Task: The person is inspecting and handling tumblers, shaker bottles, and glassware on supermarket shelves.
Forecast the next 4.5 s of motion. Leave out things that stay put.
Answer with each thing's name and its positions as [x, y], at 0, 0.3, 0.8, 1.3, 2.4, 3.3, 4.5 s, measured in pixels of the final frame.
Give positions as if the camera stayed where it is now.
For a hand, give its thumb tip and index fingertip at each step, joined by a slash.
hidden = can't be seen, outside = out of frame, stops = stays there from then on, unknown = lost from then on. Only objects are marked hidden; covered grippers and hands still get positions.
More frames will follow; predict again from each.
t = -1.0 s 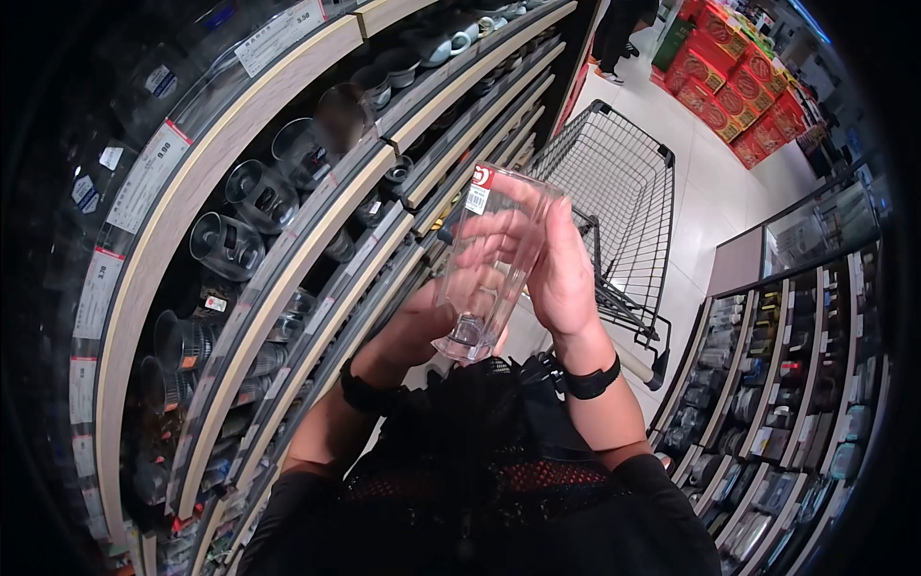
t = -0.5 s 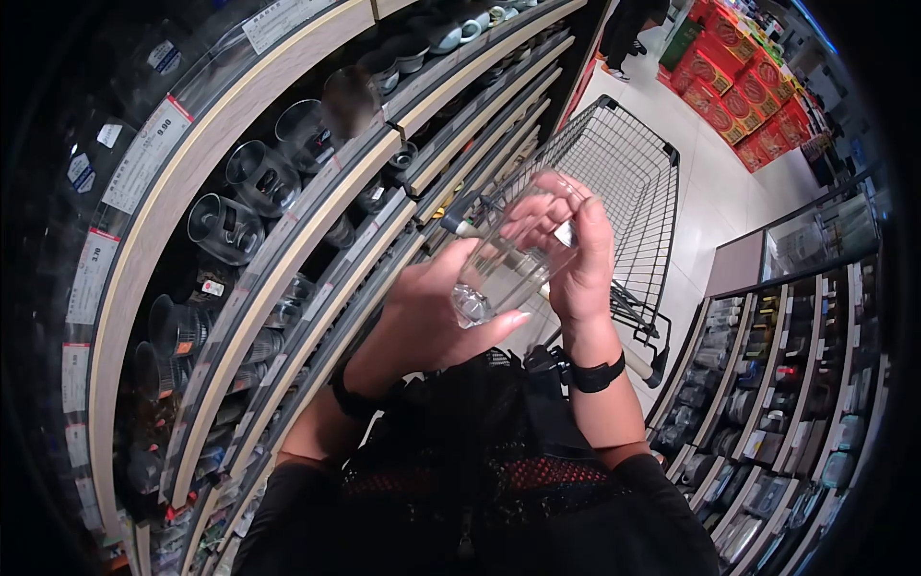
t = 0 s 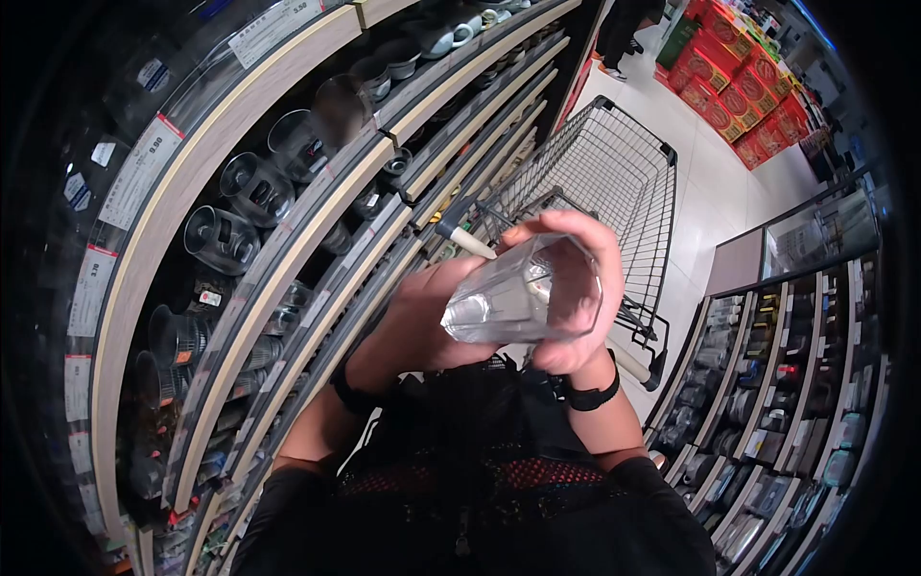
clear faceted glass tumbler: [521, 294] [508, 298] [515, 285] [496, 293] [551, 230] [548, 255] [411, 276]
left hand: [501, 332]/[492, 262] [490, 323]/[472, 262] [494, 307]/[476, 247] [484, 314]/[455, 249] [505, 242]/[517, 185] [578, 285]/[546, 201] [434, 332]/[415, 285]
right hand: [524, 379]/[545, 208] [484, 400]/[565, 247] [481, 358]/[507, 318] [457, 343]/[539, 223] [629, 175]/[540, 168] [594, 190]/[529, 208] [401, 304]/[412, 220]

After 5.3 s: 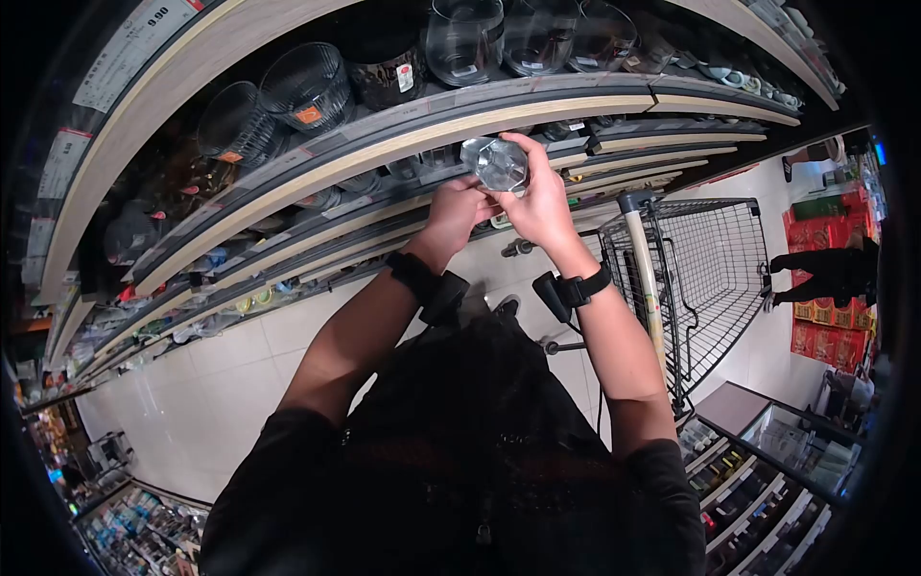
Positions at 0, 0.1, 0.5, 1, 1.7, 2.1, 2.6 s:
left hand: [488, 183]/[493, 172] [489, 178]/[496, 167] [483, 170]/[490, 165] [487, 162]/[495, 156] [490, 162]/[496, 156] [490, 161]/[496, 155] [480, 183]/[479, 171]
right hand: [491, 182]/[508, 133] [493, 177]/[506, 129] [483, 159]/[497, 116] [475, 143]/[474, 130] [483, 142]/[477, 131] [485, 142]/[480, 131] [522, 181]/[519, 163]

